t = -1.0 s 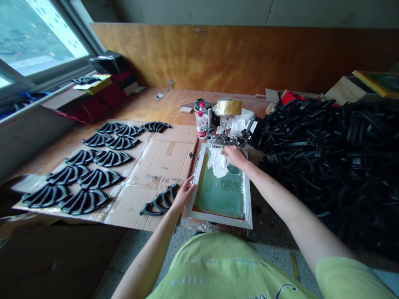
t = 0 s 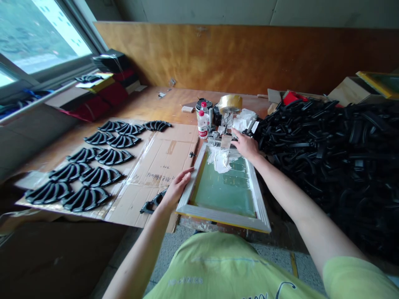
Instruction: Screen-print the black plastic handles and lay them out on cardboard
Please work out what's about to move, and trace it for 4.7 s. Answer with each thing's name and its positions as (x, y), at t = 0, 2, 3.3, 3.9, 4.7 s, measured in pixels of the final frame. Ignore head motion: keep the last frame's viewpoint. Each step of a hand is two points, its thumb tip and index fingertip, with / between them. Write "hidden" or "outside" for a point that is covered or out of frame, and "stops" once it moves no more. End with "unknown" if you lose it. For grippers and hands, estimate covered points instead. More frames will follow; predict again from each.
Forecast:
small wooden squeegee: (226, 142) (228, 132) stops
right hand: (234, 142)/(234, 131) (246, 174)/(243, 171) (243, 175)/(239, 178) (240, 183)/(239, 173) (239, 184)/(239, 175)

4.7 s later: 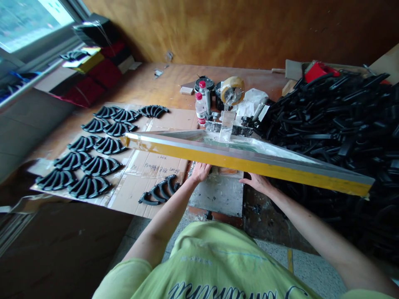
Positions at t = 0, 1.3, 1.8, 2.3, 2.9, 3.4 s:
black plastic handle: hidden (211, 167) (212, 168) (208, 170) (213, 194) (213, 194)
left hand: (209, 166)/(213, 164) (209, 175)/(212, 173) (210, 175)/(212, 173) (207, 177)/(208, 176) (211, 178)/(211, 163) (214, 177)/(213, 164)
right hand: (239, 180)/(240, 169) (227, 157)/(226, 156) unknown

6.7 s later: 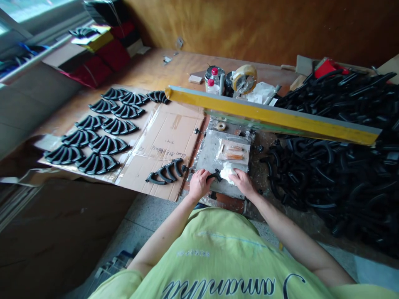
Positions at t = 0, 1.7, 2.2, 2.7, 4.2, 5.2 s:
white wiping cloth: (228, 172) hidden (263, 190) (257, 177) (261, 183) (243, 180)
clear solvent bottle with red cap: (211, 89) (211, 95) (198, 112) (176, 142) (253, 172) hidden
left hand: (213, 179)/(211, 178) (215, 106)/(209, 100) unknown
right hand: (229, 177)/(228, 180) (268, 185)/(273, 184) (267, 179)/(265, 177) (257, 177)/(259, 177) (265, 179)/(264, 174) (246, 178)/(246, 176)

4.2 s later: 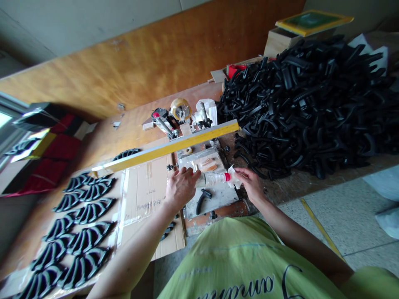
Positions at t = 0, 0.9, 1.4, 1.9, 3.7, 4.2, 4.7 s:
black plastic handle: (202, 199) (202, 199) (202, 199) (202, 199) (232, 170) hidden hidden
white wiping cloth: (235, 178) (220, 185) (214, 185) (209, 185) hidden (255, 170) (255, 165)
clear solvent bottle with red cap: (211, 179) hidden hidden (165, 134) stops
right hand: (235, 173)/(234, 170) (221, 182)/(222, 180) (222, 185)/(222, 180) (210, 187)/(205, 188) unknown

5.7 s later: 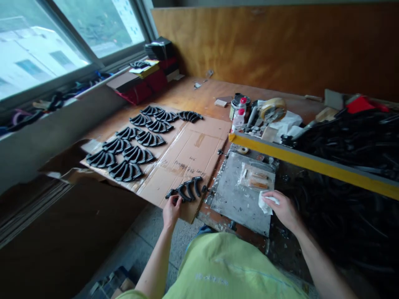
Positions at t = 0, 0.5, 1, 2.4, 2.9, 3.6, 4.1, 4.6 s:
screen-printing frame with green mesh: (290, 156) (290, 156) (290, 156) (290, 156) (291, 157) (253, 193) (250, 191) (248, 190)
small wooden squeegee: (269, 135) (269, 135) (269, 135) (269, 135) (269, 135) (269, 135) (258, 155) (258, 170)
left hand: (181, 197)/(179, 198) (182, 196)/(181, 198) (186, 196)/(182, 198) (208, 174)/(205, 166) (228, 129)/(235, 131) (226, 184)/(222, 174) stops
right hand: (265, 199)/(263, 198) (297, 154)/(295, 154) (298, 156)/(294, 155) (259, 181)/(252, 178) (246, 183)/(245, 170) (276, 161)/(278, 149) (260, 160)/(260, 160) (258, 175)/(256, 177)

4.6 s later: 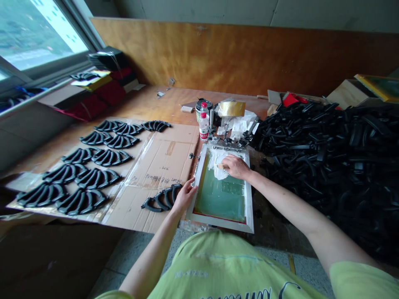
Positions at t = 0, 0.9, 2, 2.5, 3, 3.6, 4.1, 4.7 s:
screen-printing frame with green mesh: (221, 186) (236, 152) (230, 149) (230, 149) (227, 177) (221, 186) (222, 186) (236, 148)
small wooden squeegee: (222, 165) (232, 136) (232, 136) (232, 136) (232, 136) (225, 163) (224, 174) (230, 134)
black plastic handle: hidden (228, 173) hidden (152, 212) stops
black plastic handle: hidden hidden (265, 173) (224, 173) hidden hidden hidden (227, 173)
left hand: (197, 186)/(195, 179) (188, 139)/(196, 139) unknown
right hand: (226, 170)/(224, 172) (244, 165)/(244, 163) (265, 177)/(266, 175) (229, 176)/(222, 174) (256, 161)/(251, 157) (225, 164)/(224, 165) (227, 173)/(223, 174) (252, 159)/(251, 157)

